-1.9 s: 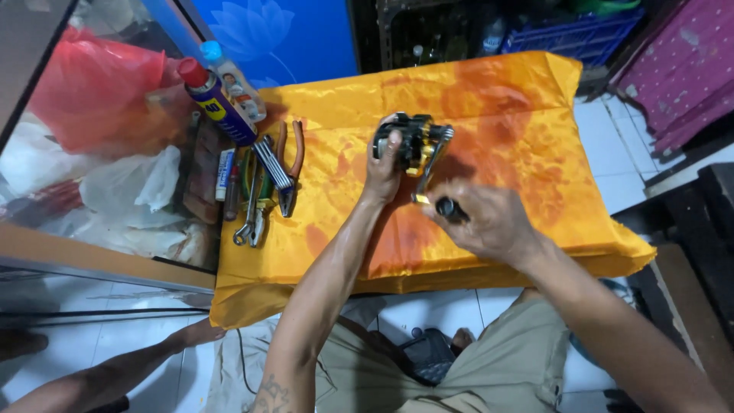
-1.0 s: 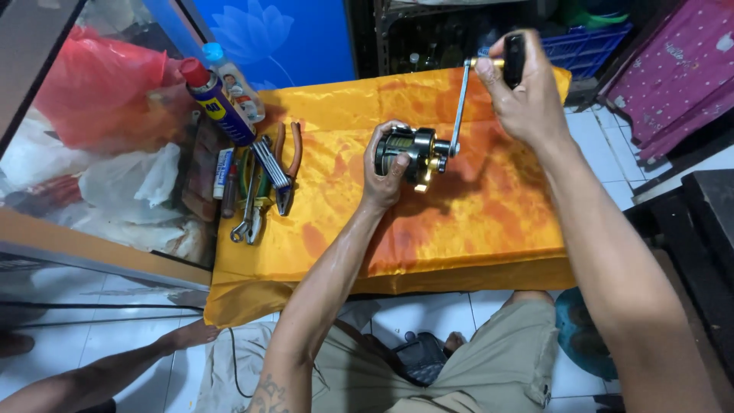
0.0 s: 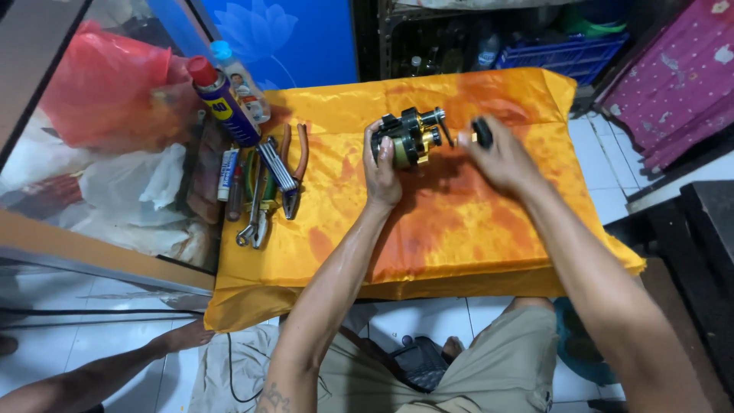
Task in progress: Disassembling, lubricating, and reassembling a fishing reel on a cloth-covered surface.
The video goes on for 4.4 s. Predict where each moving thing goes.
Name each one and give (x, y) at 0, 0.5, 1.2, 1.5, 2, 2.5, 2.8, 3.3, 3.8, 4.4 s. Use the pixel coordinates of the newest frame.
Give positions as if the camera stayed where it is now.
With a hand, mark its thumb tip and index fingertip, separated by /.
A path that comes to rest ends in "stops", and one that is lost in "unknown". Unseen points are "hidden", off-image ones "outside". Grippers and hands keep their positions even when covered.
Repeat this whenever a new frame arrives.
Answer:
black and gold fishing reel: (407, 138) (426, 155) (421, 146) (433, 162) (409, 144) (435, 161) (434, 160) (424, 150) (401, 129) (429, 145)
left hand: (389, 141)/(391, 119) (420, 153)/(413, 130) (424, 156)/(403, 125) (420, 158)/(423, 130) (387, 142)/(397, 124) (434, 170)/(427, 132) (442, 172)/(417, 125) (428, 167)/(400, 117) (386, 125)/(392, 115) (419, 138)/(412, 131)
right hand: (465, 142)/(473, 133) (485, 126)/(500, 106) (488, 196)/(492, 173) (507, 118)/(522, 98) (466, 202)/(469, 183) (505, 84)/(519, 65) (470, 128)/(486, 98) (469, 136)/(488, 102) (458, 167)/(470, 139) (501, 138)/(534, 110)

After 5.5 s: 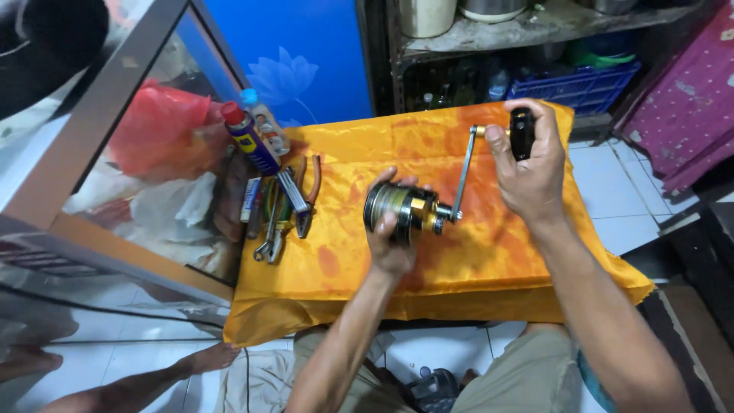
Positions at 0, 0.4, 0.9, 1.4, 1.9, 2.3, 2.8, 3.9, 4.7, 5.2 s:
black and gold fishing reel: (401, 211) (386, 246) (397, 284) (426, 325) (428, 320) (407, 299) (405, 302) (386, 265) (374, 276) (362, 280)
left hand: (390, 212)/(388, 169) (375, 247)/(375, 211) (382, 292)/(389, 250) (412, 337)/(410, 281) (415, 328)/(418, 280) (398, 309)/(399, 266) (401, 311)/(393, 268) (352, 258)/(372, 244) (347, 268)/(363, 252) (316, 275)/(352, 258)
right hand: (491, 128)/(510, 106) (459, 339)/(464, 332) (479, 301)/(485, 293) (516, 266)/(536, 246) (529, 348)/(539, 353) (460, 398)/(459, 401) (458, 373)/(458, 365) (443, 275)/(442, 251) (379, 189)/(360, 193) (304, 235)/(303, 203)

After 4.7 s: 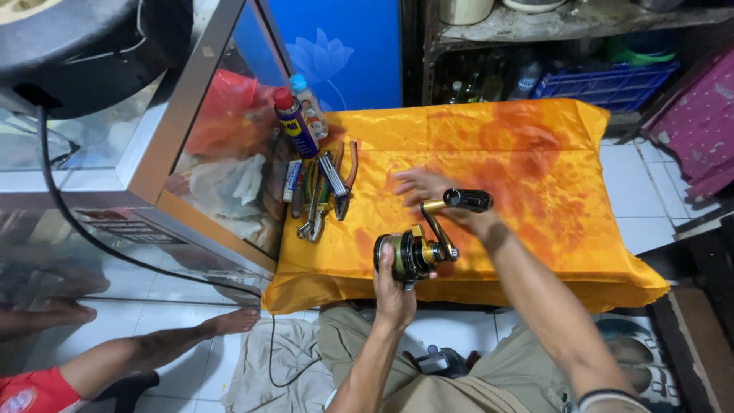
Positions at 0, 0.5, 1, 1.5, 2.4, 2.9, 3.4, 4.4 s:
black and gold fishing reel: (409, 255) (398, 256) (420, 251) (432, 257) (436, 261) (447, 271) (452, 278) (442, 260)
left hand: (386, 244)/(400, 232) (358, 247)/(389, 236) (397, 244)/(405, 229) (432, 259)/(414, 233) (421, 252)/(419, 235) (428, 254)/(437, 241) (435, 262)/(443, 246) (462, 288)/(433, 234)
right hand: (419, 175)/(398, 177) (340, 212)/(341, 183) (524, 207)/(474, 184) (437, 299)/(462, 236) (461, 298)/(474, 287) (516, 226)/(528, 208) (531, 266)/(532, 252) (496, 374)/(485, 346)

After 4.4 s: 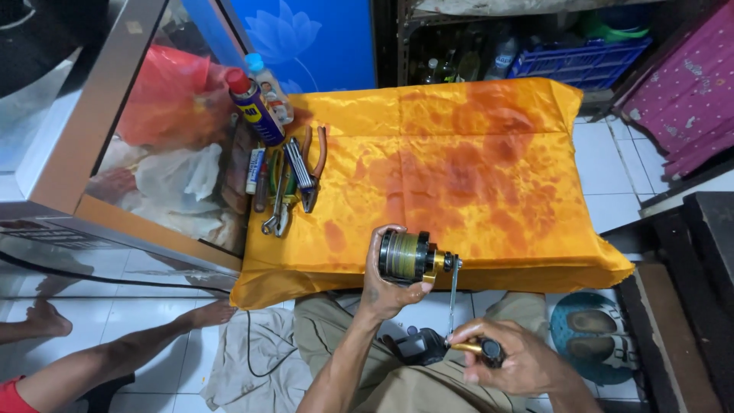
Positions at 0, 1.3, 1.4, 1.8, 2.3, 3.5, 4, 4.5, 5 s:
black and gold fishing reel: (412, 257) (412, 259) (415, 264) (424, 268) (418, 265) (409, 257) (403, 259) (414, 265) (406, 277)
left hand: (431, 287)/(402, 230) (434, 291)/(400, 232) (439, 294)/(404, 235) (441, 298)/(410, 237) (438, 294)/(406, 235) (419, 272)/(398, 230) (401, 271)/(387, 233) (413, 275)/(402, 239) (404, 291)/(393, 246)
right hand: (464, 372)/(455, 344) (446, 273)/(447, 227) (435, 269)/(435, 216) (434, 235)/(425, 210) (421, 257)/(421, 219) (479, 318)/(475, 288) (461, 211)/(462, 204) (475, 351)/(476, 340) (466, 217)/(468, 190)

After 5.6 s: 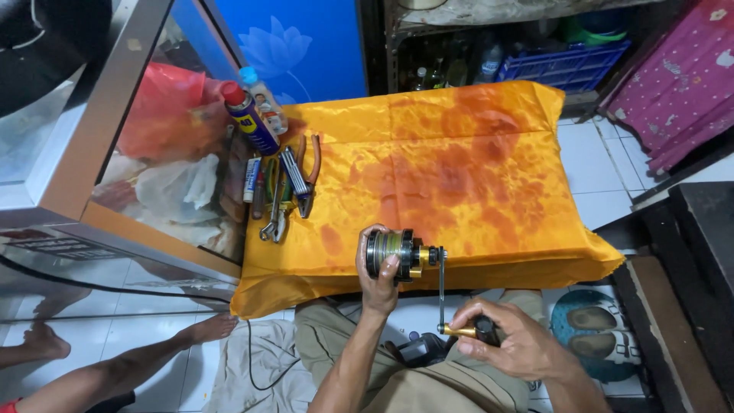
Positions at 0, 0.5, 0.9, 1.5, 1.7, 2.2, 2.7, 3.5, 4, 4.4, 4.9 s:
black and gold fishing reel: (398, 255) (400, 263) (401, 275) (407, 274) (408, 276) (411, 274) (414, 274) (415, 280) (409, 277) (386, 259) (402, 266)
left hand: (396, 257)/(390, 228) (396, 262)/(392, 235) (393, 272)/(390, 242) (400, 287)/(393, 240) (401, 282)/(397, 242) (402, 271)/(404, 241) (406, 272)/(407, 245) (405, 280)/(402, 245) (392, 281)/(395, 248) (372, 257)/(374, 232) (389, 267)/(386, 241)
right hand: (461, 343)/(458, 325) (458, 228)/(470, 191) (414, 287)/(400, 254) (420, 296)/(405, 260) (424, 278)/(411, 257) (420, 277)/(420, 271) (424, 225)/(429, 224) (427, 189)/(430, 188) (418, 217)/(419, 211) (465, 300)/(452, 278) (462, 274)/(470, 257)

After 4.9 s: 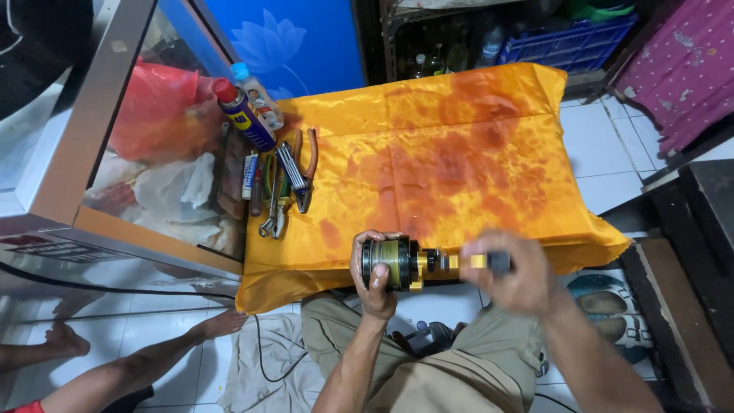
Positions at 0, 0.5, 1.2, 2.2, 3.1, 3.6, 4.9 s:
black and gold fishing reel: (396, 263) (382, 262) (380, 269) (398, 282) (387, 231) (401, 127) (402, 124)
left hand: (381, 264)/(379, 238) (358, 253)/(369, 235) (362, 273)/(367, 245) (386, 290)/(380, 254) (381, 233)/(376, 205) (390, 122)/(397, 114) (404, 118)/(393, 102)
right hand: (458, 268)/(465, 250) (396, 299)/(402, 229) (420, 288)/(420, 232) (448, 202)/(459, 194) (446, 214)/(449, 202) (441, 78)/(452, 61) (441, 82)/(446, 75)

